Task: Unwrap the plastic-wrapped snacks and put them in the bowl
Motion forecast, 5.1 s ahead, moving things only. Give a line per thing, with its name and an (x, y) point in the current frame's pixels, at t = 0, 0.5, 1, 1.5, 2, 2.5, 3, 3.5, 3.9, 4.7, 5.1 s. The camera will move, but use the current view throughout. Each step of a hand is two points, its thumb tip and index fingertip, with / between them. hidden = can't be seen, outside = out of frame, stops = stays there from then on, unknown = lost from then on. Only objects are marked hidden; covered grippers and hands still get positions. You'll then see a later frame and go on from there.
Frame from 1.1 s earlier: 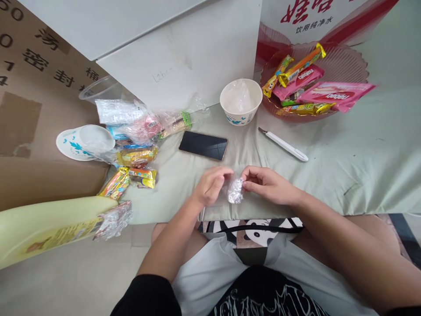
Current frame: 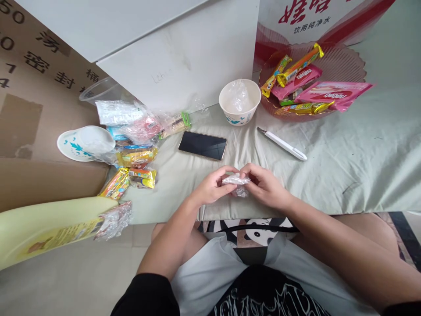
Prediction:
clear plastic wrap: (237, 182) (211, 161) hidden hidden hidden hidden hidden hidden hidden hidden hidden
red and yellow snack packets: (143, 177) (143, 177) (143, 177) (143, 177) (150, 182) (205, 175) (227, 192) (249, 178) (254, 170) (249, 173) (252, 180)
clear plastic wrap: (143, 177) (143, 177) (143, 177) (143, 177) (150, 182) (207, 175) (231, 193) (247, 192) (250, 173) (249, 176) (249, 201)
white utility knife: (284, 144) (284, 144) (284, 144) (284, 144) (284, 144) (267, 149) (257, 191) (284, 147) (293, 146) stops
left hand: (238, 187)/(236, 174) (216, 162)/(205, 157) (247, 109)/(252, 107) (152, 143)/(153, 138) (149, 191)/(150, 175) (194, 168)/(217, 166) (231, 177)/(237, 165) (249, 183)/(246, 174) (252, 190)/(247, 175) (238, 183)/(237, 186) (256, 219)/(255, 220)
right hand: (240, 181)/(241, 183) (248, 182)/(233, 177) (259, 166)/(243, 157) (267, 166)/(255, 161) (266, 163)/(257, 160) (279, 159)/(267, 147) (265, 194)/(243, 192) (294, 154)/(281, 144) (267, 180)/(253, 164) (265, 171)/(261, 172) (268, 197)/(264, 201)

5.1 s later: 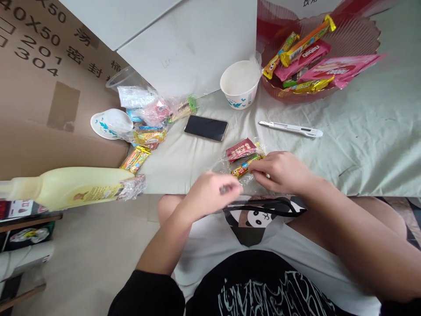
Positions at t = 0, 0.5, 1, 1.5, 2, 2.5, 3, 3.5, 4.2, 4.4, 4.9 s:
red and yellow snack packets: (244, 157) (247, 156) (251, 162) (276, 137) (279, 133) (297, 52) (289, 64) stops
clear plastic wrap: (238, 174) (237, 177) (241, 163) (231, 160) (200, 153) (205, 164) (200, 157) (219, 147) (233, 136) (227, 135) (224, 145)
left hand: (241, 187)/(241, 189) (243, 152)/(238, 157) (233, 130)/(230, 140) (236, 124)/(241, 128) (182, 129)/(181, 145) (193, 144)/(188, 155) (170, 149)/(183, 168) (186, 144)/(186, 158) (184, 143)/(193, 152) (194, 139)/(194, 138) (197, 137)/(192, 135)
right hand: (256, 171)/(254, 177) (256, 164)/(236, 147) (252, 158)/(240, 142) (258, 144)/(261, 125) (275, 138)/(280, 127) (272, 93)/(307, 11) (231, 159)/(239, 135) (248, 135)/(259, 122) (260, 127)/(270, 122) (248, 136)/(255, 129) (258, 131)/(268, 127)

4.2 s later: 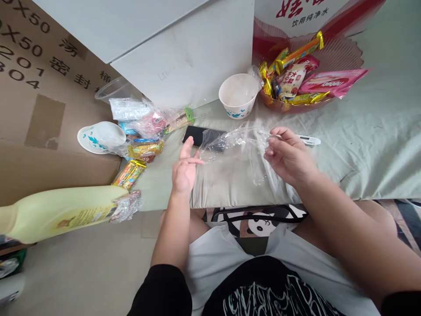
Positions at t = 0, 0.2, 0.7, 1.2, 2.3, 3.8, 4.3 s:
clear plastic wrap: (240, 149) (234, 148) (231, 158) (231, 157) (236, 209) (231, 184) (229, 170)
left hand: (189, 158)/(197, 166) (197, 153)/(196, 151) (201, 150)/(195, 148) (193, 153)/(191, 153) (219, 161)/(212, 169) (209, 167)/(216, 171) (219, 163)/(215, 155)
right hand: (267, 139)/(274, 134) (256, 148)/(260, 141) (264, 143)/(273, 139) (267, 142)/(262, 138) (234, 182)/(231, 174) (241, 161)/(236, 158) (236, 172)/(234, 157)

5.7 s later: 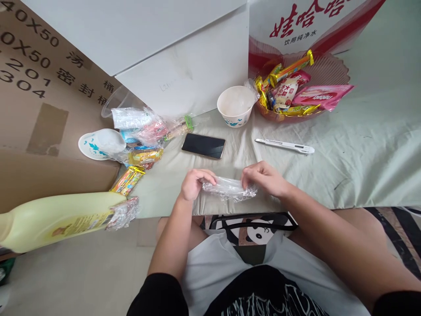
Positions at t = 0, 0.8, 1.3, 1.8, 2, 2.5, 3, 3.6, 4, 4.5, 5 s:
clear plastic wrap: (229, 188) (233, 190) (216, 132) hidden hidden hidden hidden hidden hidden hidden hidden
yellow snack bars: (128, 181) (128, 181) (128, 181) (131, 180) (132, 180) (134, 179) (131, 178) (190, 176) (213, 164) (217, 176) (218, 179)
clear plastic wrap: (128, 181) (128, 181) (128, 181) (131, 180) (132, 180) (134, 179) (130, 178) (189, 180) (212, 166) (215, 177) (215, 180)
white utility knife: (285, 146) (285, 146) (285, 146) (285, 146) (285, 146) (285, 146) (285, 146) (282, 145) (252, 161) (237, 184) (239, 181)
left hand: (202, 170)/(214, 185) (234, 195)/(240, 178) (210, 140)/(208, 138) unknown
right hand: (241, 173)/(245, 189) (234, 194)/(231, 199) (245, 173)/(234, 166) (244, 169)/(233, 162) (246, 168)/(234, 163) (250, 170)/(244, 170) (250, 172)/(246, 172) (278, 154)/(279, 144) (251, 163)/(243, 160) (238, 183)/(231, 182) (241, 177)/(239, 180)

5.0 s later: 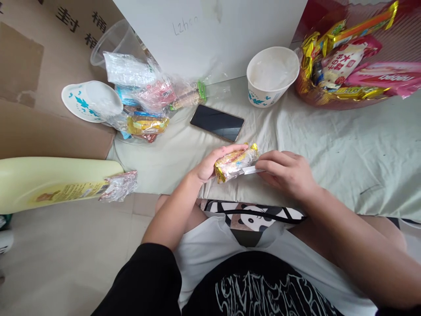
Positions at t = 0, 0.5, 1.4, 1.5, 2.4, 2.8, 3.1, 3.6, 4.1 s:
yellow snack bars: (236, 163) (238, 166) (234, 149) (238, 150) (252, 164) (257, 160) (256, 171) (246, 173) (246, 168)
clear plastic wrap: (237, 165) (244, 171) (247, 154) (250, 154) (245, 167) (259, 162) (246, 194) (239, 196) (237, 187)
white utility knife: (257, 169) (304, 136) (312, 139) stops
left hand: (227, 144)/(247, 148) (230, 154)/(242, 153) (228, 158)/(217, 137) (234, 166)/(224, 142) (214, 154)/(213, 155) (221, 157)/(224, 157) (228, 207)/(227, 212) (236, 178)/(238, 163) (231, 160)/(234, 164)
right hand: (260, 164)/(255, 168) (298, 140)/(296, 132) (278, 151)/(277, 153) (282, 150)/(280, 148) (272, 155)/(266, 155) (294, 151)/(285, 152) (271, 192)/(261, 193) (255, 176)/(246, 168) (249, 180)/(237, 163)

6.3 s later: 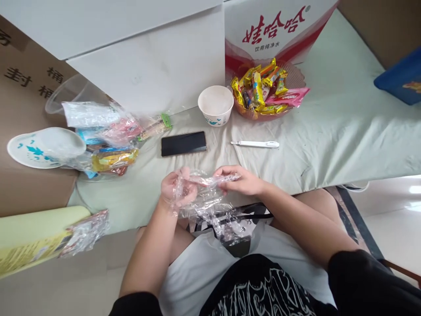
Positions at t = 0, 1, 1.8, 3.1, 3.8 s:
clear plastic wrap: (207, 198) (188, 166) (214, 156) (216, 156) (223, 202)
left hand: (179, 164)/(183, 180) (153, 151)/(151, 140) (167, 151)/(172, 158) (178, 160)/(174, 154) (173, 155)/(170, 172)
right hand: (217, 186)/(212, 180) (222, 170)/(224, 143) (248, 142)/(259, 121) (250, 142)/(249, 142) (260, 146)/(248, 151)

